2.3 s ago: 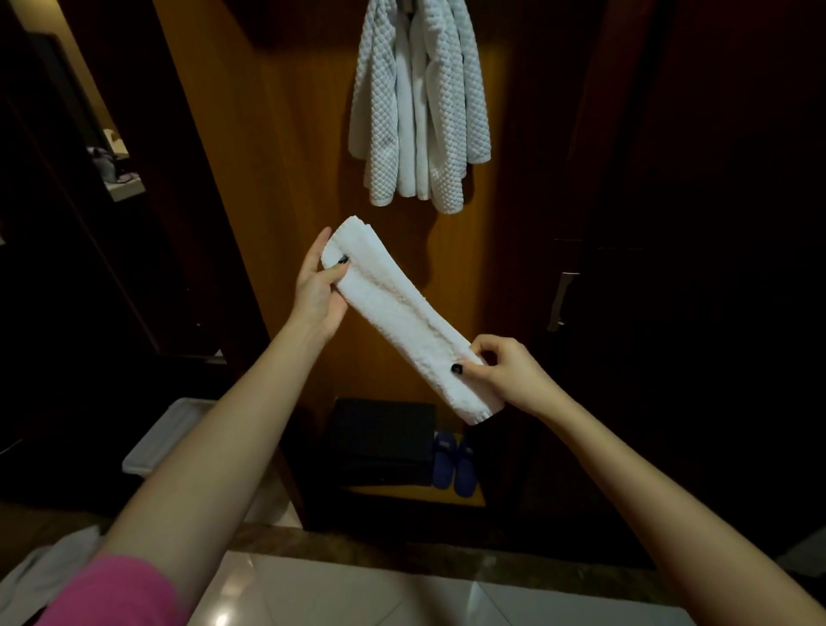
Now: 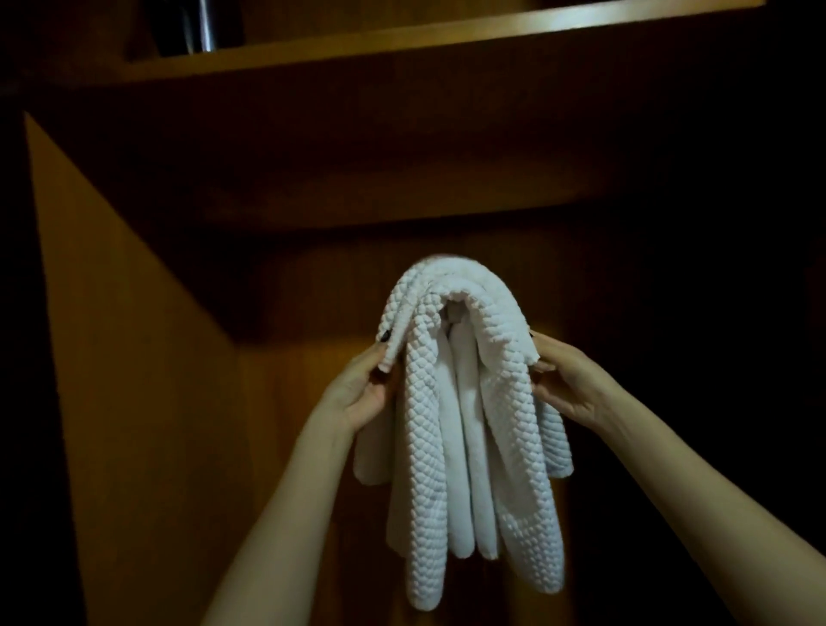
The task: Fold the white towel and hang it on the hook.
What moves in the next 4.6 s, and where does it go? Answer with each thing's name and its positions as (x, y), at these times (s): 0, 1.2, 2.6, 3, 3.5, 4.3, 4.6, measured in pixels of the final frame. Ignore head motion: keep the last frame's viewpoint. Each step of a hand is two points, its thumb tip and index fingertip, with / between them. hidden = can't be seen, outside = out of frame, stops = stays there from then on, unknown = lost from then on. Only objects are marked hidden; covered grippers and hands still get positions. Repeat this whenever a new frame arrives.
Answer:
small white terry washcloth: (454, 271) (471, 289) hidden hidden hidden hidden hidden
left hand: (399, 350)/(406, 341) outside/(327, 618) unknown
right hand: (512, 344)/(501, 338) outside unknown

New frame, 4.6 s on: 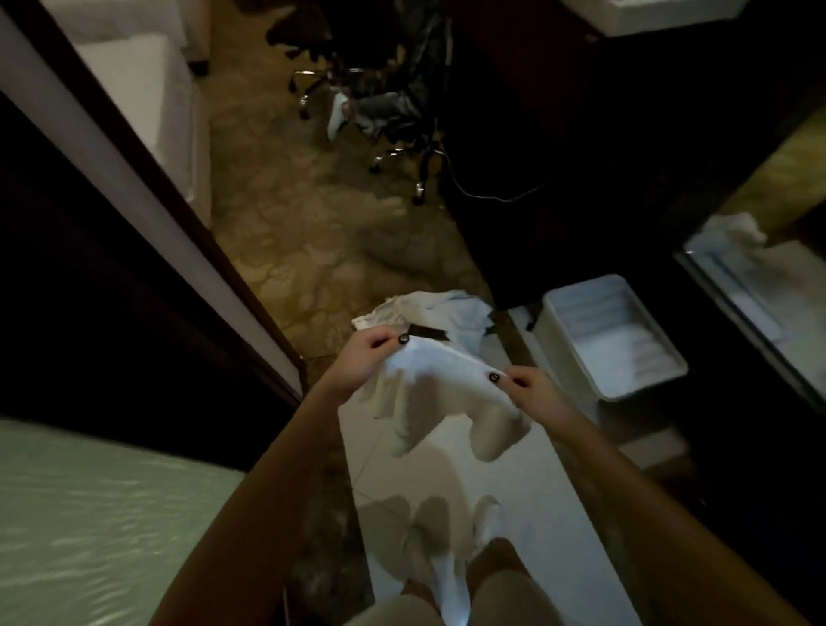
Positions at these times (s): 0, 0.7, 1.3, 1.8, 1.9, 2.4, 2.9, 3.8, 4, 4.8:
white quilted towel with embossed logo: (445, 391) outside outside outside outside outside hidden hidden hidden hidden
left hand: (403, 341)/(405, 356) outside outside outside outside outside unknown
right hand: (496, 382)/(507, 401) outside outside outside outside outside unknown

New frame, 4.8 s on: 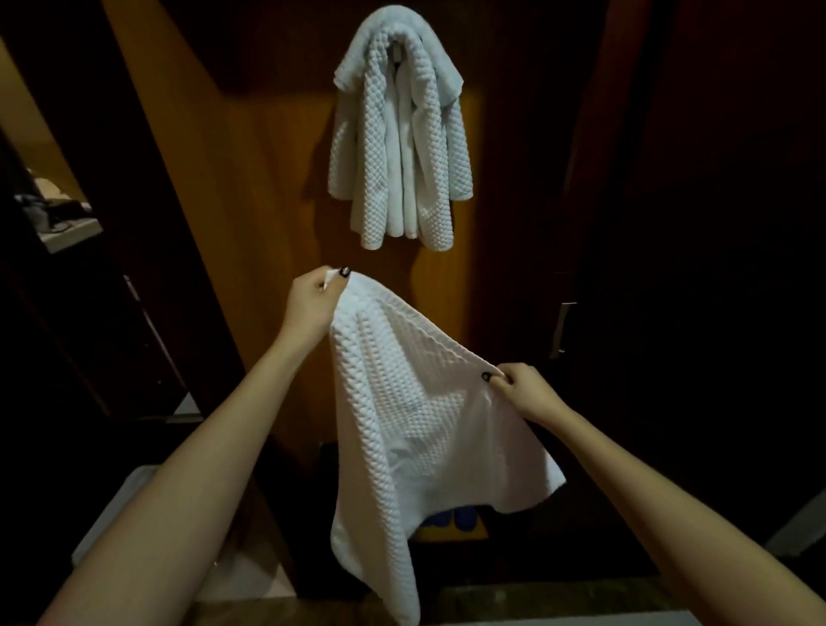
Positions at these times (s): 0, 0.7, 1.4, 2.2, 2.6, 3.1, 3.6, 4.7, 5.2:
white quilted towel with embossed logo: (419, 426) (424, 465) (423, 458) (462, 461) (439, 461) (385, 447) (386, 474) (390, 459) (369, 473)
left hand: (345, 270)/(338, 299) (375, 375)/(391, 373) (395, 390)/(393, 380) (405, 383)/(402, 394) (421, 351)/(418, 359) (371, 340)/(369, 345) (302, 355)/(303, 358) (362, 340)/(364, 338) (367, 340)/(369, 332)
right hand: (487, 377)/(495, 397) (461, 335)/(460, 346) (462, 336)/(443, 339) (512, 337)/(499, 334) (535, 377)/(522, 387) (482, 412)/(475, 400) (436, 350)/(456, 373) (422, 364)/(418, 361) (373, 352)/(372, 345)

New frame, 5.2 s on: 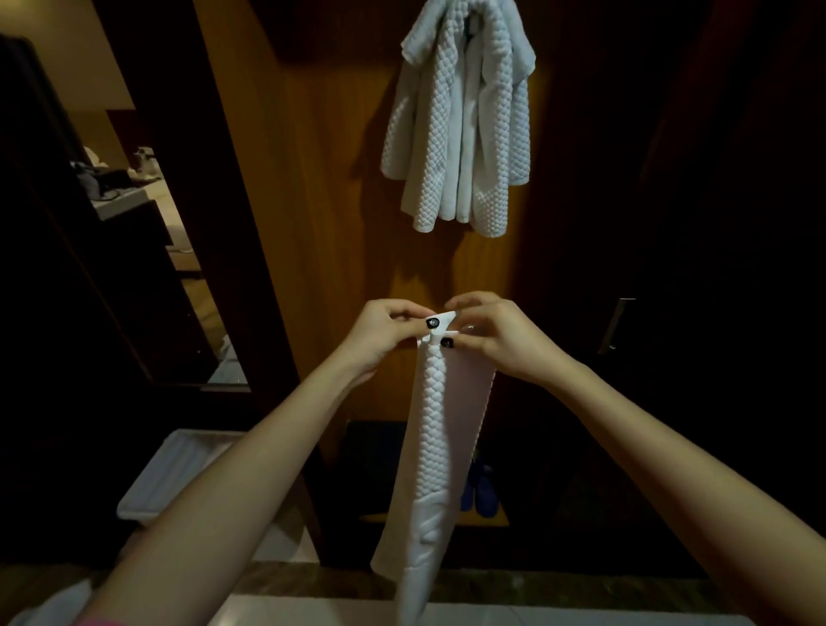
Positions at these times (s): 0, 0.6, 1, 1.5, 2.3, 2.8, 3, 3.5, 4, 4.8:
white quilted towel with embossed logo: (436, 458) (407, 470) (389, 474) (380, 470) (384, 436) (370, 425) (377, 417) (382, 457) (359, 470) (361, 454)
left hand: (437, 325)/(439, 317) (404, 356)/(406, 315) (384, 347)/(373, 316) (346, 324)/(335, 301) (367, 304)/(378, 294) (339, 268)/(351, 265) (325, 271)/(355, 282) (330, 362)/(345, 358) (321, 360)/(322, 356) (320, 325)/(303, 328)
right hand: (445, 337)/(441, 330) (407, 325)/(417, 329) (429, 355)/(444, 348) (408, 323)/(425, 332) (417, 289)/(411, 296) (389, 362)/(379, 354) (397, 349)/(390, 332) (404, 335)/(394, 325) (389, 331)/(382, 323) (377, 354)/(376, 357)

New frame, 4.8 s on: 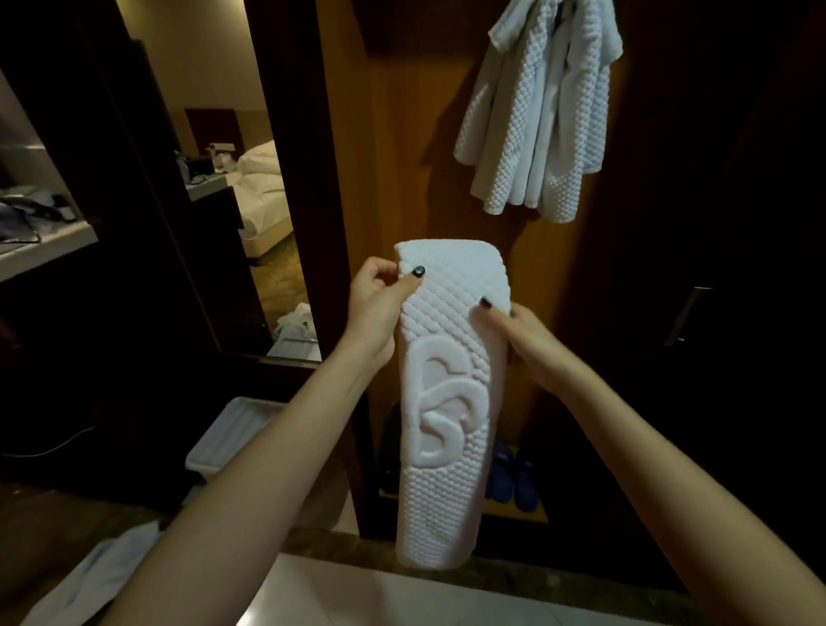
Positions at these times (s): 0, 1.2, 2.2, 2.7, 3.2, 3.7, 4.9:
white quilted towel with embossed logo: (448, 394) (449, 408) (428, 416) (436, 432) (452, 429) (433, 438) (484, 385)
left hand: (419, 276)/(406, 276) (411, 319)/(436, 333) (434, 322)/(431, 333) (448, 333)/(453, 316) (439, 338)/(438, 323) (436, 340)/(437, 320) (446, 300)/(426, 279)
right hand: (469, 304)/(462, 312) (492, 299)/(467, 298) (436, 357)/(455, 313) (474, 312)/(475, 320) (466, 318)/(461, 329) (459, 332)/(440, 324) (501, 289)/(500, 267)

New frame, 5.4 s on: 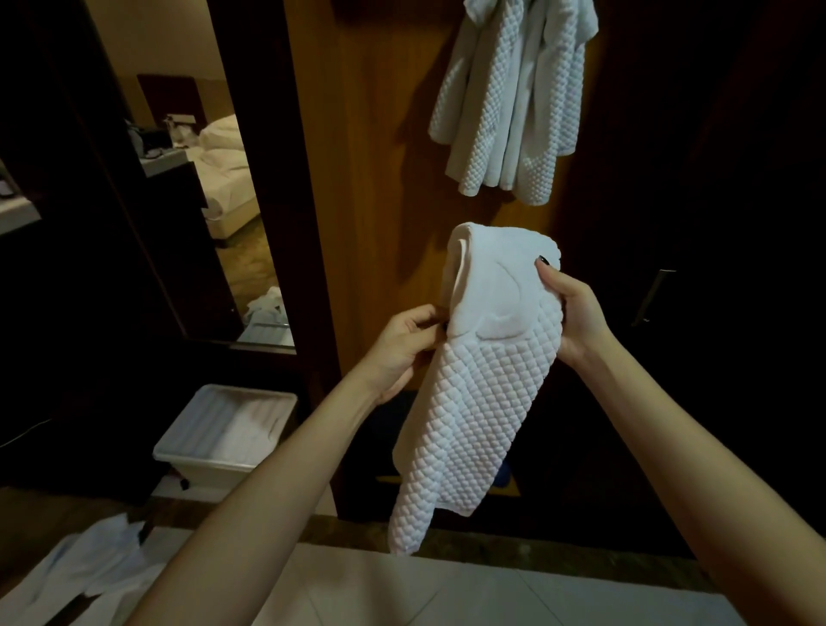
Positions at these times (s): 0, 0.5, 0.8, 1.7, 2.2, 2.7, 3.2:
white quilted towel with embossed logo: (480, 368) (456, 371) (487, 380) (474, 353) (476, 341) (534, 188) (533, 23)
left hand: (455, 326)/(466, 317) (441, 300)/(453, 303) (472, 325)/(462, 359) (459, 323)/(451, 284) (474, 283)/(475, 293) (516, 153)/(513, 160) outside
right hand: (527, 267)/(503, 265) (529, 276)/(506, 263) (528, 274)/(507, 270) (525, 255)/(514, 258) (561, 265)/(570, 249) (625, 130)/(642, 117) outside

